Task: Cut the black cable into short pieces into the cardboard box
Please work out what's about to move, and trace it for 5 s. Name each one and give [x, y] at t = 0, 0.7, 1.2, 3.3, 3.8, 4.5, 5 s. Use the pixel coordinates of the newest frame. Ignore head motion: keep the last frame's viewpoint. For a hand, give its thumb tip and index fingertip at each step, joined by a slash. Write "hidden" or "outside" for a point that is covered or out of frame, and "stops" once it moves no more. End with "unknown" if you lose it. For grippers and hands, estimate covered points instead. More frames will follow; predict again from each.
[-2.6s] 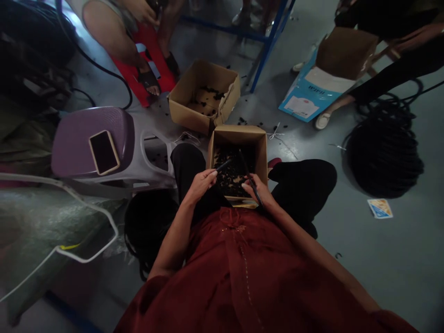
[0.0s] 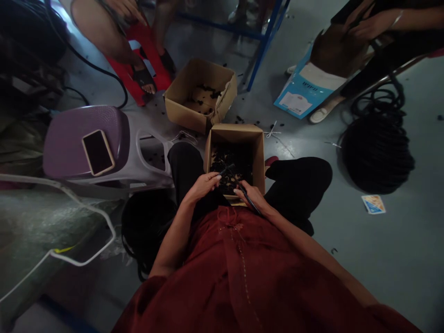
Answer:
black cable: [225, 171] [224, 175] [225, 180] [227, 177] [236, 179] [240, 181] [240, 180]
large dark scissors: [240, 187] [240, 187] [241, 188] [254, 177] [255, 171] [259, 170] [260, 170]
left hand: [222, 176]/[219, 184] [222, 179]/[220, 186] [222, 183]/[223, 187] [225, 182]/[225, 185] [232, 184]/[234, 184] [236, 186]/[237, 187] [236, 185]/[238, 188]
right hand: [236, 191]/[236, 189] [236, 192]/[235, 185] [237, 194]/[237, 189] [249, 186]/[250, 186] [244, 180]/[246, 172] [248, 179]/[250, 170] [250, 178]/[251, 169]

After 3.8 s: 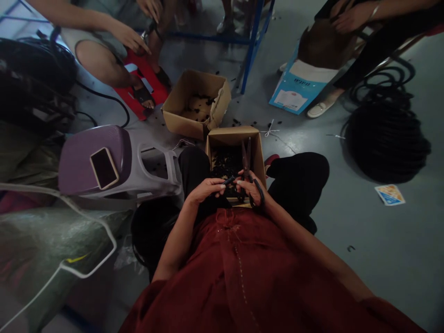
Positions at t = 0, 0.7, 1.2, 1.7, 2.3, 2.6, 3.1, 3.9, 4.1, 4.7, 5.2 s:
black cable: [230, 181] [234, 183] [233, 183] [235, 185] [239, 178] [237, 177] [233, 170] [230, 169] [231, 170] [234, 175] [235, 174]
large dark scissors: [248, 172] [251, 171] [252, 171] [249, 172] [260, 165] [260, 165] [258, 163] [246, 184] [247, 184] [248, 188] [247, 188]
left hand: [226, 187]/[229, 187] [229, 189]/[232, 190] [229, 187]/[233, 190] [232, 191]/[236, 188] [234, 184]/[234, 181] [232, 183]/[233, 181] [228, 176]/[231, 178] [224, 176]/[229, 173] [225, 177]/[230, 174] [228, 181]/[233, 182] [232, 178]/[233, 180]
right hand: [237, 182]/[240, 174] [240, 180]/[242, 171] [242, 179]/[244, 171] [239, 182]/[241, 174] [248, 175]/[251, 168] [246, 175]/[251, 169] [248, 169]/[251, 166] [242, 196]/[243, 188] [242, 196]/[243, 187] [244, 194]/[244, 188] [245, 194]/[245, 190]

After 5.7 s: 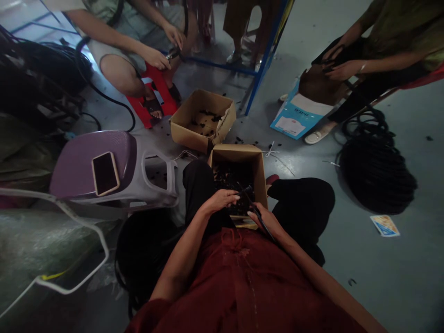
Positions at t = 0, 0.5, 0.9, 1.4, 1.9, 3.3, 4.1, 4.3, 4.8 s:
large dark scissors: [253, 205] [252, 207] [251, 204] [257, 197] [257, 191] [255, 209] stops
right hand: [250, 213]/[249, 207] [249, 214]/[249, 211] [251, 214]/[251, 212] [254, 205]/[255, 207] [247, 196]/[250, 190] [253, 222]/[252, 212] [250, 219]/[249, 211] [250, 218]/[250, 212] [250, 217]/[251, 215]

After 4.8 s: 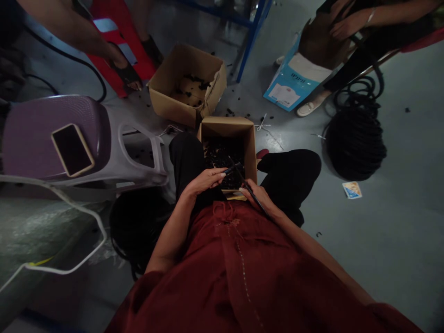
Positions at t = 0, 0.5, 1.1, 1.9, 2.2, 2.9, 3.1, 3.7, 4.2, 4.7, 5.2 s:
large dark scissors: [245, 183] [244, 180] [249, 170] [246, 164] [248, 171] [242, 183] stops
left hand: [226, 174]/[229, 169] [226, 174]/[229, 169] [226, 176]/[230, 171] [227, 180]/[230, 176] [225, 176]/[227, 171] [223, 175]/[224, 171] [224, 175]/[225, 170] [225, 177]/[229, 171] [226, 175]/[229, 172] [227, 174]/[226, 181] [228, 178]/[223, 186]
right hand: [241, 190]/[241, 188] [241, 189]/[242, 188] [245, 175]/[246, 176] [237, 169]/[239, 167] [245, 177]/[244, 176] [239, 195]/[239, 186] [238, 195]/[239, 186] [236, 193]/[237, 183] [237, 191]/[238, 188] [237, 191]/[237, 185] [239, 192]/[240, 189]

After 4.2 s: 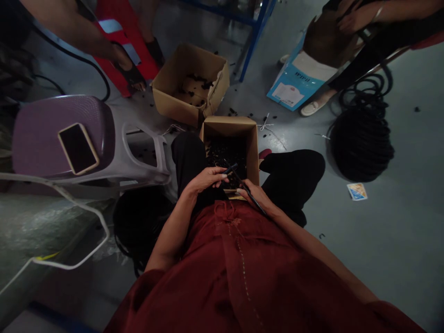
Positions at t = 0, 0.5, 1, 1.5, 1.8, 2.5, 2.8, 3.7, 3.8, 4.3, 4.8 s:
large dark scissors: [243, 184] [242, 184] [244, 186] [245, 185] [249, 172] [245, 166] [258, 157] [245, 177] stops
left hand: [227, 175]/[231, 172] [228, 174]/[228, 181] [229, 177]/[225, 186] [230, 177]/[225, 186] [232, 181]/[231, 183] [229, 185]/[232, 179] [228, 178]/[230, 175] [225, 167]/[227, 171] [226, 168]/[226, 172] [226, 169]/[227, 172] [228, 170]/[228, 175]
right hand: [238, 191]/[239, 188] [238, 191]/[239, 185] [241, 192]/[242, 189] [243, 192]/[246, 192] [243, 181]/[245, 179] [236, 176]/[239, 168] [246, 165]/[249, 161] [242, 190]/[243, 182] [242, 189]/[243, 182] [241, 188]/[241, 181] [240, 187]/[240, 179]

